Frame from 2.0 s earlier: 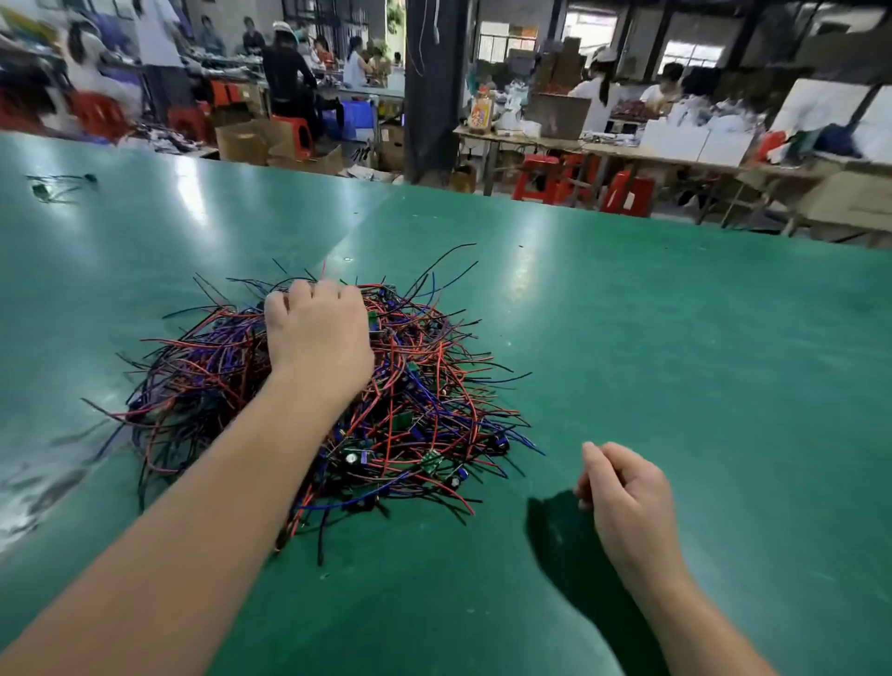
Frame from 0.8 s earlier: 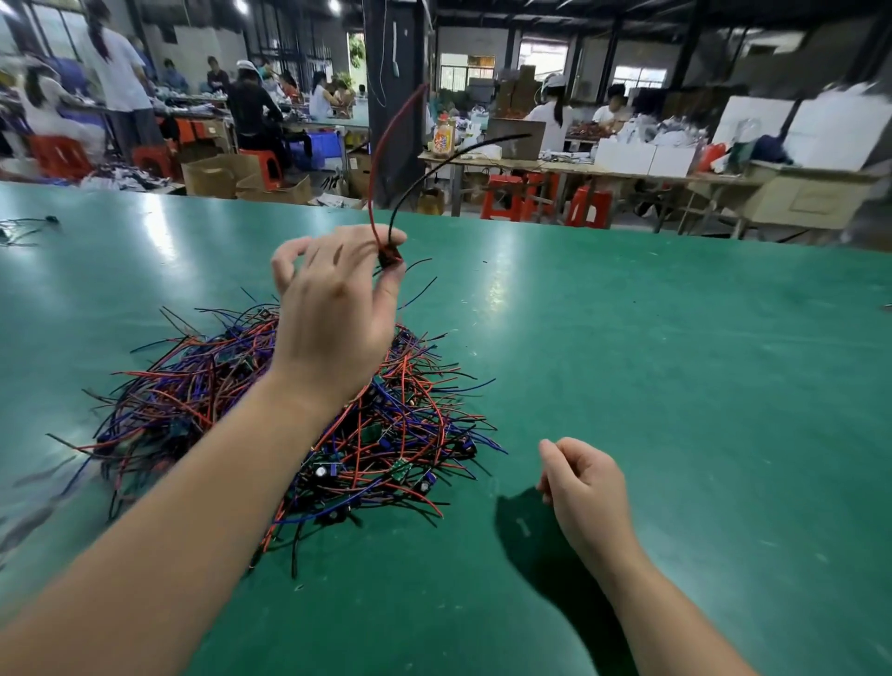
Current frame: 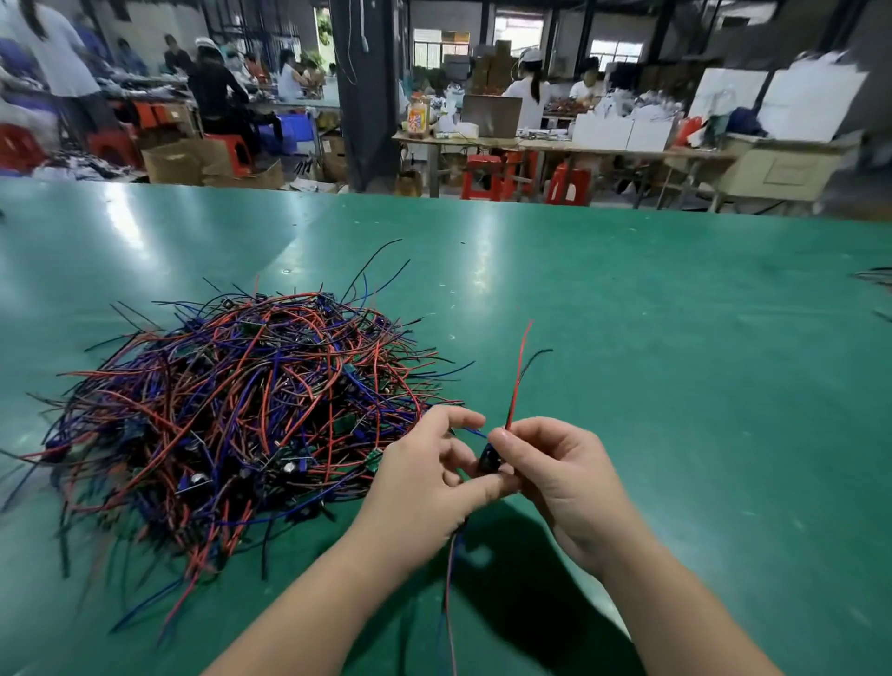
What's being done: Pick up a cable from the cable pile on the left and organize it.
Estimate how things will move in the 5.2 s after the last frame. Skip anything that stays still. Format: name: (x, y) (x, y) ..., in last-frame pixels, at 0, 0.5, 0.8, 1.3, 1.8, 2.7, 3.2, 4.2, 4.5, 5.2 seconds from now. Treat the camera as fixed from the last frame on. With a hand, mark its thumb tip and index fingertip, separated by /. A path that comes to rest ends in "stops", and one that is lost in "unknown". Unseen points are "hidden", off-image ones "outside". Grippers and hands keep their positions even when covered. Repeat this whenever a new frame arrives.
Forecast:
red, black and blue wired cable module: (491, 457) (497, 457) (501, 468) (518, 500) (508, 512) (477, 430) (539, 485) (535, 519) (535, 515) (489, 444)
left hand: (525, 483)/(489, 427) (505, 464)/(496, 465) (502, 467)/(497, 475) (522, 499)/(514, 509) (519, 517)/(507, 527) (488, 443)/(466, 422) (518, 464)/(519, 487) (549, 520)/(538, 544) (550, 518)/(539, 540) (457, 416)/(501, 445)
right hand: (494, 443)/(490, 449) (492, 445)/(496, 456) (496, 451)/(500, 446) (573, 414)/(585, 412) (597, 396)/(602, 413) (507, 431)/(498, 410) (520, 445)/(519, 430) (549, 423)/(559, 424) (592, 401)/(606, 403) (472, 455)/(483, 436)

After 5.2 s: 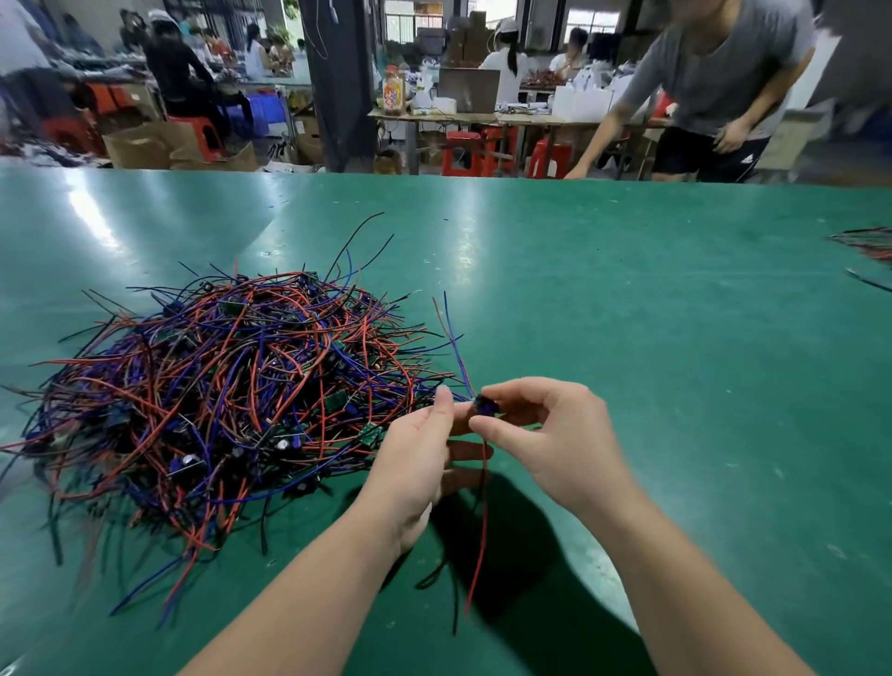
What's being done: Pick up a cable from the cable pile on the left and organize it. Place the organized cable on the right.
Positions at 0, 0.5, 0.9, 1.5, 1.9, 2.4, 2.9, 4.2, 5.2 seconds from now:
red, black and blue wired cable module: (484, 407) (669, 375) (673, 386) stops
red, black and blue wired cable module: hidden hidden hidden hidden hidden (321, 278) (426, 323) (547, 417) (517, 439)
left hand: (450, 384)/(494, 410) (455, 389)/(492, 403) (453, 390)/(475, 388) (308, 345)/(297, 343) (351, 375)/(318, 374) (312, 236)/(317, 252) (433, 273)/(449, 286) (506, 402)/(522, 450) (534, 446)/(527, 461)
right hand: (467, 421)/(476, 401) (663, 378)/(667, 372) (686, 389)/(686, 395) (546, 419)/(535, 420) (543, 421)/(530, 421) (543, 421)/(528, 419) (469, 424)/(493, 334) (564, 386)/(545, 390) (520, 408)/(520, 399)

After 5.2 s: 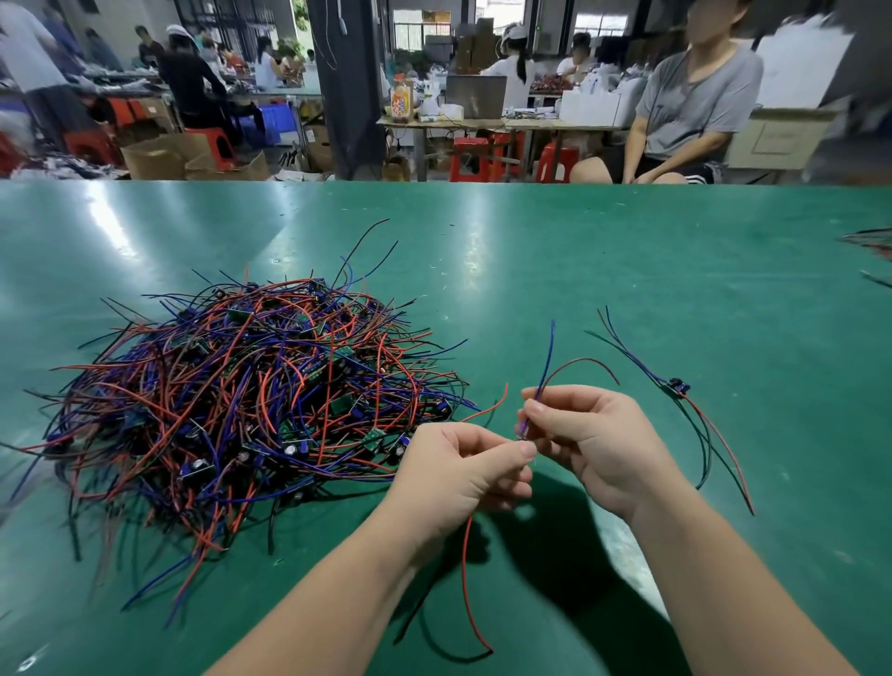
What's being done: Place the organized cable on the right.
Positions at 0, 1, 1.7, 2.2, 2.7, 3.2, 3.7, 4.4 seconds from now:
red, black and blue wired cable module: (519, 443) (523, 463) (512, 451) (544, 494) (511, 427) (474, 398) (587, 376) (497, 426)
left hand: (536, 450)/(528, 465) (538, 475)/(524, 485) (530, 455)/(521, 474) (560, 513)/(540, 528) (524, 435)/(522, 443) (496, 408)/(465, 413) (450, 377)/(486, 389) (502, 431)/(511, 455)
right hand: (522, 412)/(522, 403) (616, 366)/(620, 373) (508, 433)/(495, 428) (585, 390)/(595, 385) (622, 365)/(626, 368) (494, 426)/(478, 387) (581, 370)/(569, 374) (506, 413)/(529, 370)

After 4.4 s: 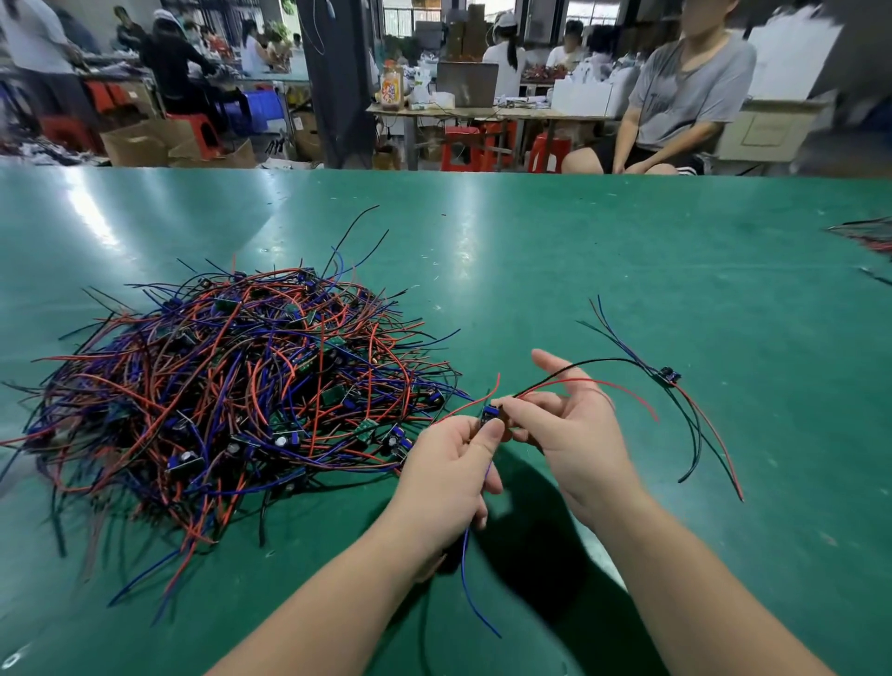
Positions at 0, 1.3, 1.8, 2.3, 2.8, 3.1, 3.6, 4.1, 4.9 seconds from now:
red, black and blue wired cable module: (491, 414) (493, 408) (500, 416) (509, 420) (524, 437) (510, 436) (503, 443) (500, 448) (499, 439)
left hand: (496, 418)/(505, 443) (496, 406)/(519, 431) (502, 413)/(517, 443) (511, 420)/(520, 456) (532, 440)/(533, 480) (503, 455)/(521, 427) (500, 434)/(521, 437) (500, 440)/(514, 458) (501, 440)/(509, 455)
right hand: (500, 400)/(522, 358) (518, 394)/(511, 382) (517, 404)/(496, 386) (539, 381)/(544, 379) (609, 354)/(616, 358) (605, 359)/(619, 363) (594, 360)/(605, 365) (603, 342)/(577, 350) (538, 384)/(539, 381)

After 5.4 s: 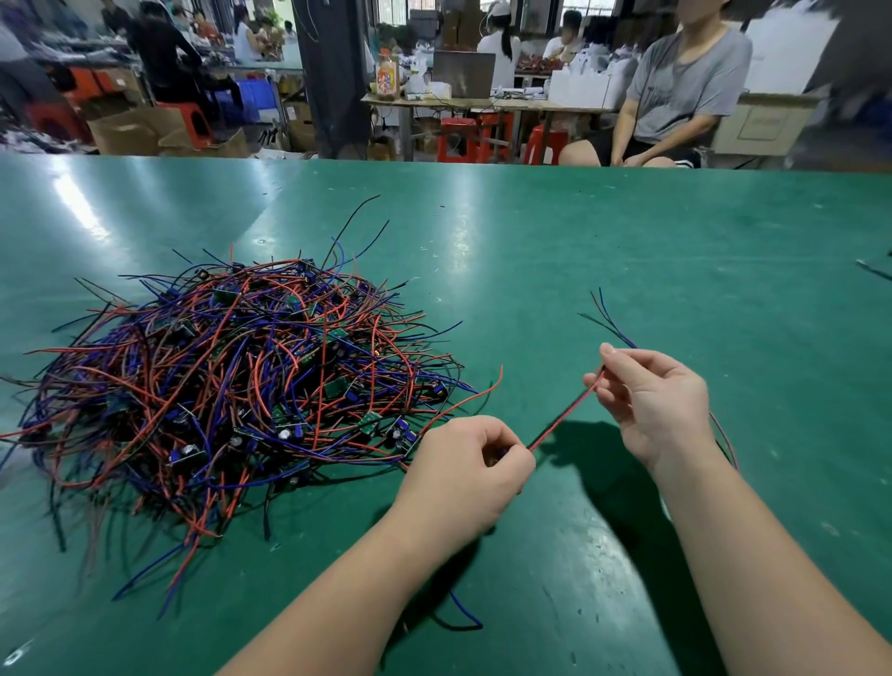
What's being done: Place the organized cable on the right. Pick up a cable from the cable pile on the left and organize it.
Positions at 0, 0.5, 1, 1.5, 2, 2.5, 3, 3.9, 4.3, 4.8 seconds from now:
red, black and blue wired cable module: (519, 453) (494, 416) (565, 347) (693, 356) (669, 355) stops
red, black and blue wired cable module: hidden hidden hidden hidden hidden hidden (328, 355) (503, 365) (513, 381) (497, 415)
left hand: (522, 458)/(521, 476) (473, 389)/(487, 408) (430, 356)/(497, 377) (444, 366)/(502, 380) (452, 374)/(498, 387) (374, 365)/(376, 335) (339, 354)/(321, 342) (482, 373)/(486, 373) (498, 390)/(502, 410) (509, 417)/(508, 424)
right hand: (601, 348)/(615, 358) (500, 372)/(529, 391) (544, 379)/(554, 366) (693, 372)/(694, 364) (661, 363)/(669, 369) (661, 356)/(662, 353) (549, 395)/(538, 391) (516, 386)/(495, 338) (535, 365)/(555, 347) (506, 399)/(511, 392)

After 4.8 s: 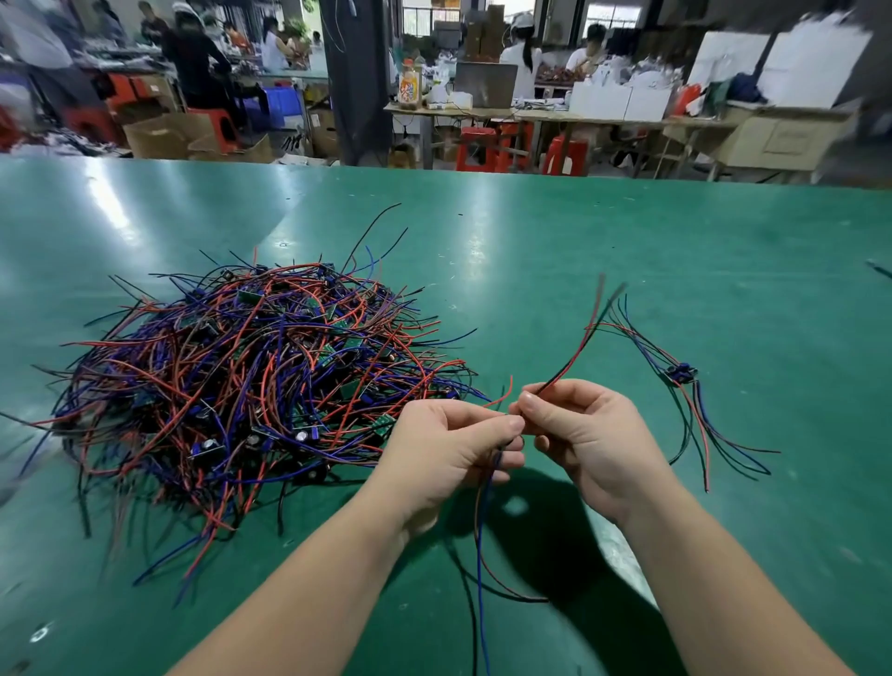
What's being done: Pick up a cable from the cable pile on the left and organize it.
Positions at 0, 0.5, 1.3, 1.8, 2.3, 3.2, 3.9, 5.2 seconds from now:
red, black and blue wired cable module: (510, 422) (533, 452) (521, 456) (504, 415) (502, 497) (472, 358) (621, 394) (532, 466)
left hand: (522, 424)/(522, 432) (550, 445)/(541, 456) (539, 447)/(528, 460) (513, 406)/(511, 418) (532, 480)/(524, 478) (466, 368)/(477, 350) (448, 340)/(452, 388) (535, 452)/(539, 498)
right hand: (520, 406)/(525, 400) (612, 361)/(623, 363) (619, 364)/(634, 374) (514, 407)/(496, 395) (662, 362)/(669, 361) (510, 415)/(497, 376) (618, 372)/(599, 374) (621, 384)/(626, 378)

